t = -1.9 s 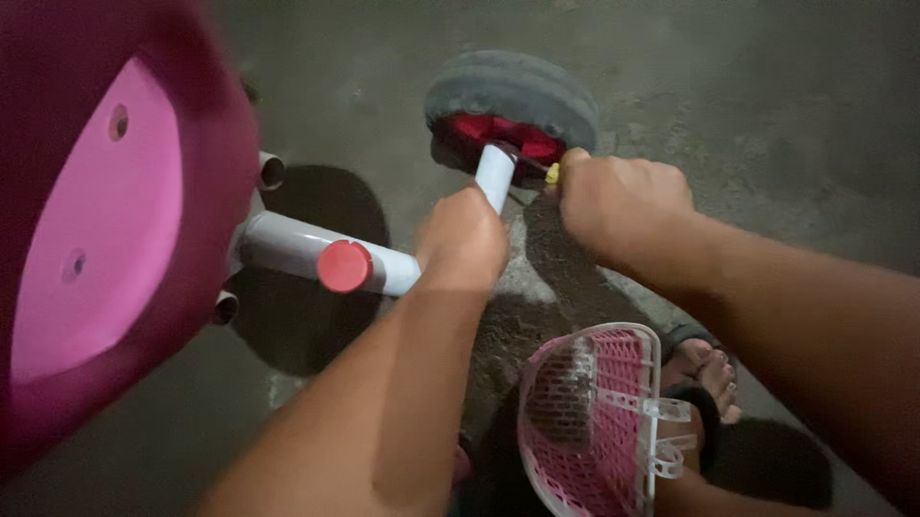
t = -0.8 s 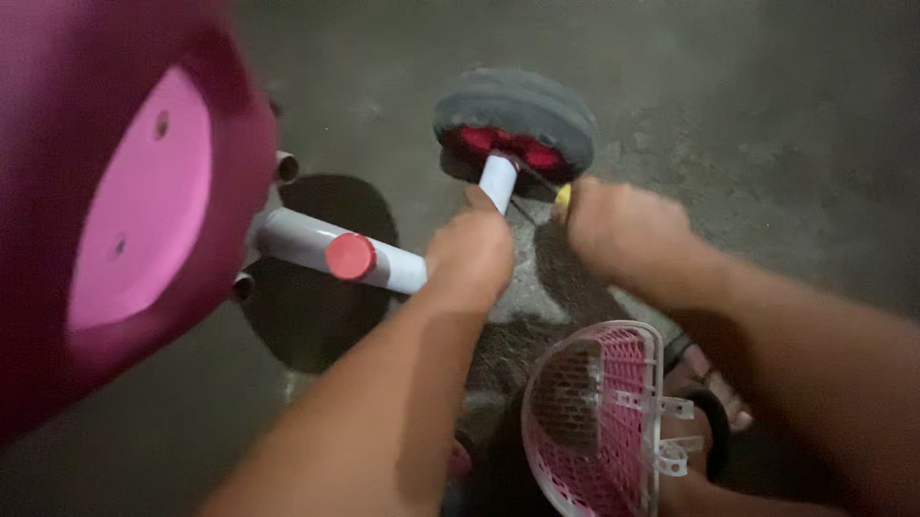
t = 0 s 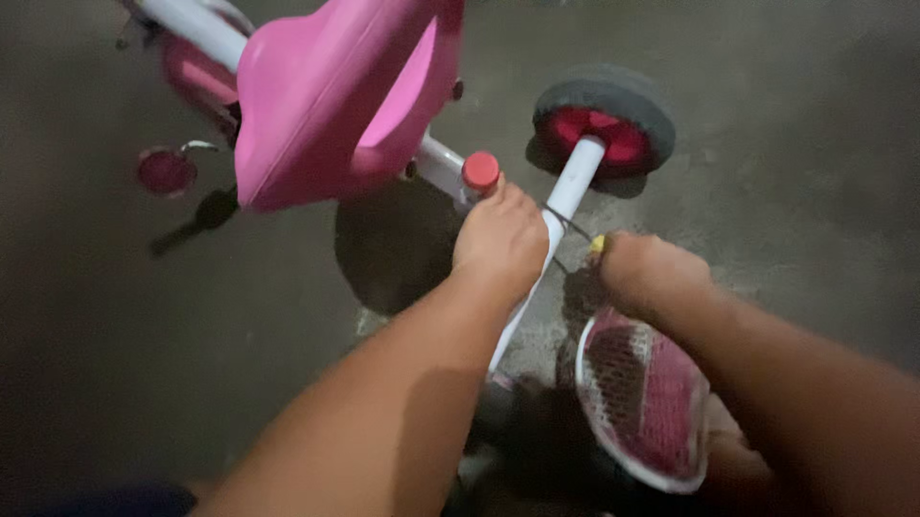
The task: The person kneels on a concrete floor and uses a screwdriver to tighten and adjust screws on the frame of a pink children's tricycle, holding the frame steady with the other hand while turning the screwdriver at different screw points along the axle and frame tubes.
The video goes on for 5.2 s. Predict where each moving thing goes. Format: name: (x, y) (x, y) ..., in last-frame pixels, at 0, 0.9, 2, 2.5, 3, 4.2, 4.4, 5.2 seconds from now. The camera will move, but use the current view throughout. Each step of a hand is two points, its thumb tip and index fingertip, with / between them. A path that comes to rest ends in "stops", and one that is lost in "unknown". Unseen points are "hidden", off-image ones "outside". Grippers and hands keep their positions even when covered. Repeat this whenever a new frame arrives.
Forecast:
pink and white children's tricycle: (438, 165) (449, 156) (432, 154) (421, 155) (442, 152) (466, 179) (465, 172) (530, 179)
yellow-handled screwdriver: (597, 244) (590, 256) (586, 264) (580, 223) (557, 194) (564, 190) (569, 194) (595, 253)
left hand: (526, 239)/(520, 225) (514, 278)/(503, 261) (520, 173)/(498, 190) (502, 185)/(492, 188) (512, 185)/(510, 192) (441, 139)/(430, 135) (438, 129)/(433, 124) (534, 102)/(540, 106)
right hand: (597, 265)/(606, 263) (602, 290)/(612, 283) (582, 279)/(604, 273) (573, 236)/(592, 233) (530, 204)/(550, 221) (531, 210)/(529, 216) (537, 211)/(531, 217) (562, 247)/(550, 251)

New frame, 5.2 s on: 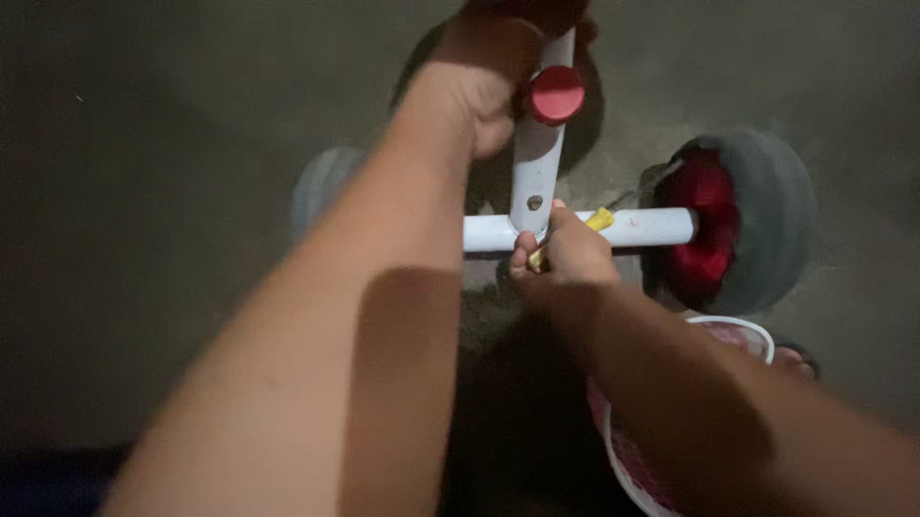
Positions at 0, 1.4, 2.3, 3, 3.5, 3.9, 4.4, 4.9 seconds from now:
pink and white children's tricycle: (543, 115) (532, 63) (539, 60) (539, 55) (545, 60) (543, 61) stops
yellow-handled screwdriver: (598, 221) (569, 241) (579, 228) (589, 203) (559, 217) (563, 214) (572, 220) (579, 215)
left hand: (573, 4)/(577, 14) (513, 238)/(495, 159) (523, 238)/(497, 160) (521, 235)/(499, 160) (525, 235)/(503, 163) (525, 233)/(503, 165) (526, 234)/(505, 166) (523, 223)/(510, 167)
right hand: (561, 207)/(546, 209) (572, 262)/(568, 210) (579, 254)/(578, 204) (591, 215)/(587, 193) (550, 222)/(550, 238) (555, 218)/(561, 232) (564, 226)/(591, 228) (592, 246)/(607, 249)

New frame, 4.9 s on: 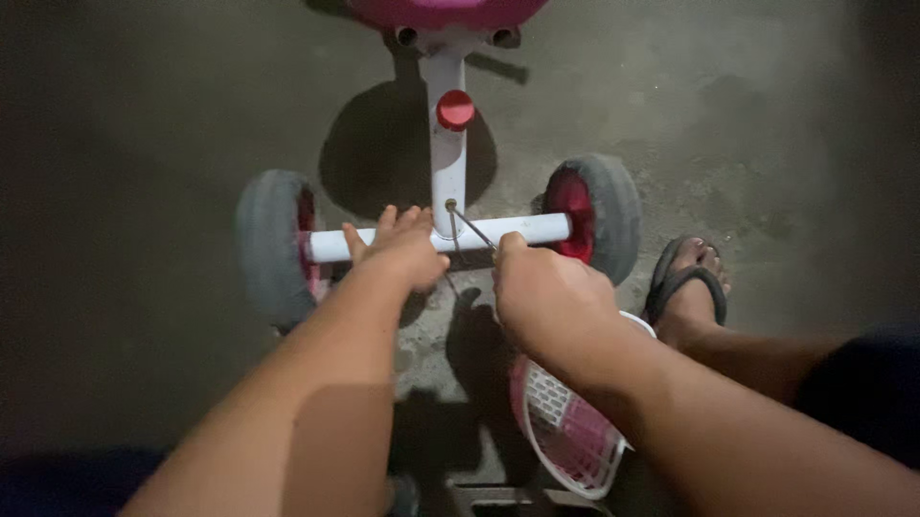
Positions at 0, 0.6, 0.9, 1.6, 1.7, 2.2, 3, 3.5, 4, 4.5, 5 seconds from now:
yellow-handled screwdriver: (492, 247) (483, 230) (476, 223) (468, 219) (473, 229) (485, 240) (477, 221) (486, 231) (491, 246) (485, 226) (476, 218)
left hand: (443, 259)/(428, 209) (444, 229)/(430, 215) stops
right hand: (504, 272)/(517, 276) (507, 272)/(488, 230) (502, 261)/(485, 224) (486, 252)/(475, 225) (483, 247)/(476, 231) (500, 247)/(482, 240) (497, 250)/(484, 220) (501, 249)/(492, 218) (485, 268)/(476, 227) (496, 244)/(480, 216) (503, 251)/(481, 219)

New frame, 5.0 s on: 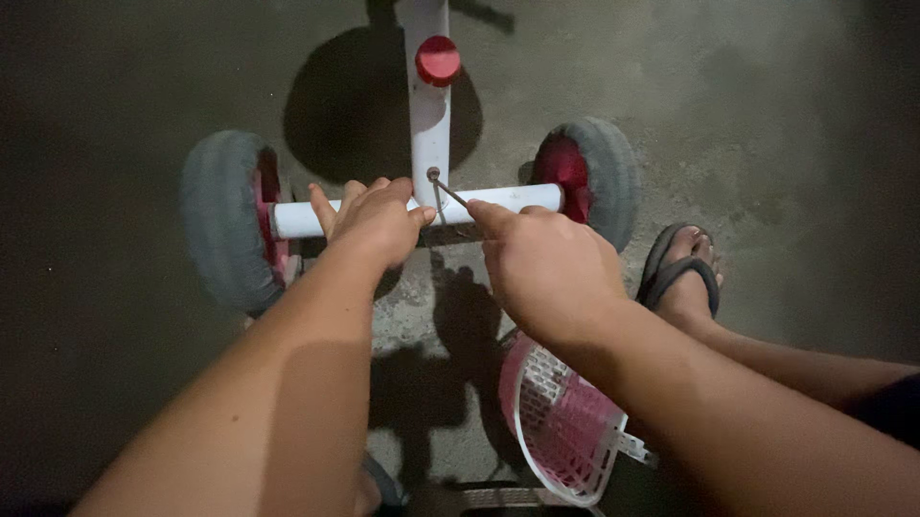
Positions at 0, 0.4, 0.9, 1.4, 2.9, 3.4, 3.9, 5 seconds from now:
pink and white children's tricycle: (433, 79) (435, 84) (432, 80) (427, 77) (432, 72) (433, 67) (433, 64) (422, 58)
yellow-handled screwdriver: (467, 207) (486, 231) (487, 233) (485, 236) (471, 215) (477, 225) (467, 217) (484, 216)
left hand: (430, 211)/(415, 201) (431, 214)/(414, 205) (428, 210)/(414, 198) (424, 209)/(407, 197) (424, 203)/(408, 189) (427, 203)/(410, 189) (426, 201)/(410, 189) (421, 202)/(407, 177)
right hand: (495, 243)/(472, 208) (491, 264)/(491, 209) (483, 254)/(506, 235) (486, 258)/(503, 229) (468, 222)/(476, 234) (472, 237)/(484, 232) (463, 235)/(473, 239) (483, 236)/(488, 211)

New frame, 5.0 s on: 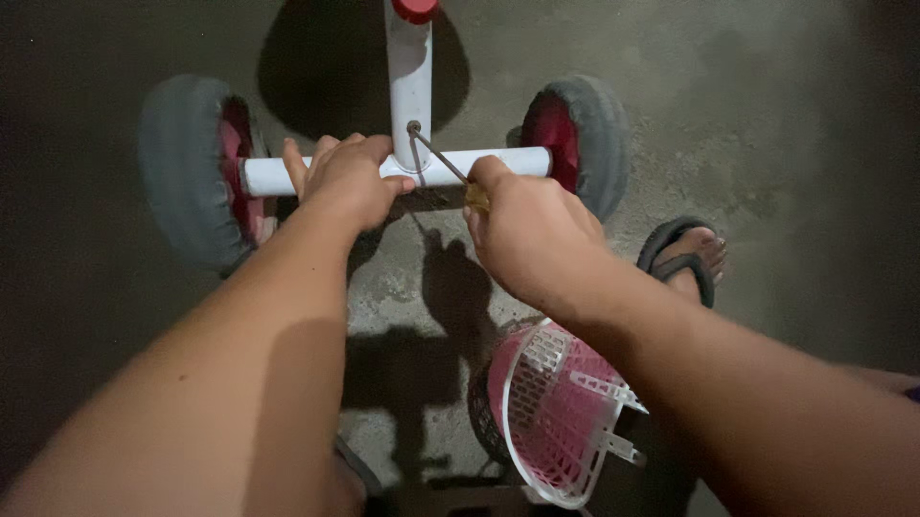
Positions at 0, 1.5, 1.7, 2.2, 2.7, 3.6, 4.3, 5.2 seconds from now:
yellow-handled screwdriver: (473, 191) (457, 188) (455, 210) (476, 140) (494, 147) (471, 191) (467, 170) (476, 172)
right hand: (471, 212)/(477, 187) (449, 200)/(460, 199) (430, 190)/(432, 215) (500, 172)/(493, 166) (496, 162)/(492, 136) (479, 208)/(467, 177) (477, 188)/(462, 157) (484, 184)/(471, 153)

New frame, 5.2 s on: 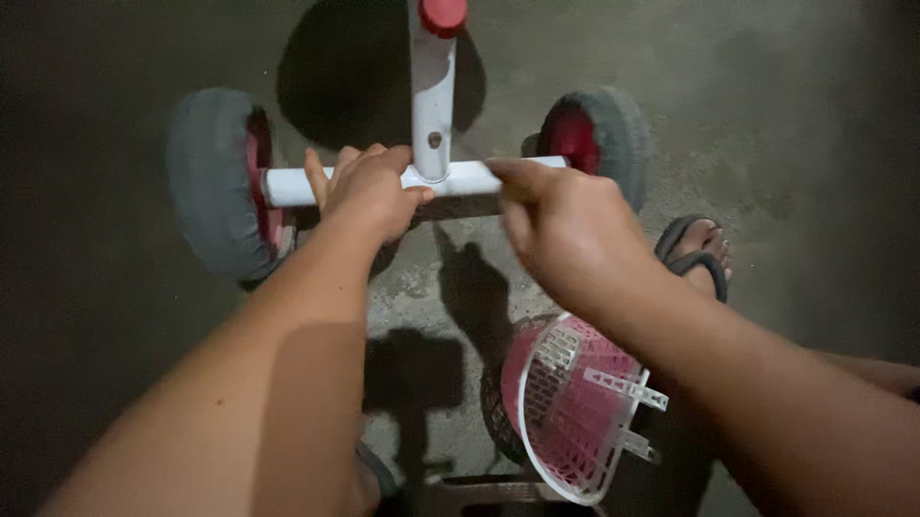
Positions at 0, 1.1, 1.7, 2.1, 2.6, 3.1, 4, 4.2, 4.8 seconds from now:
yellow-handled screwdriver: (499, 187) (570, 203) (508, 190) (502, 167) (471, 190) (570, 130) (541, 106) (558, 128) (568, 103)
right hand: (507, 200)/(493, 166) (573, 201)/(556, 192) (531, 191)/(480, 145) (490, 186)/(484, 169) (450, 216)/(472, 196) (507, 101)/(484, 120) (489, 108)/(486, 119) (495, 121)/(492, 132) (496, 102)/(510, 106)

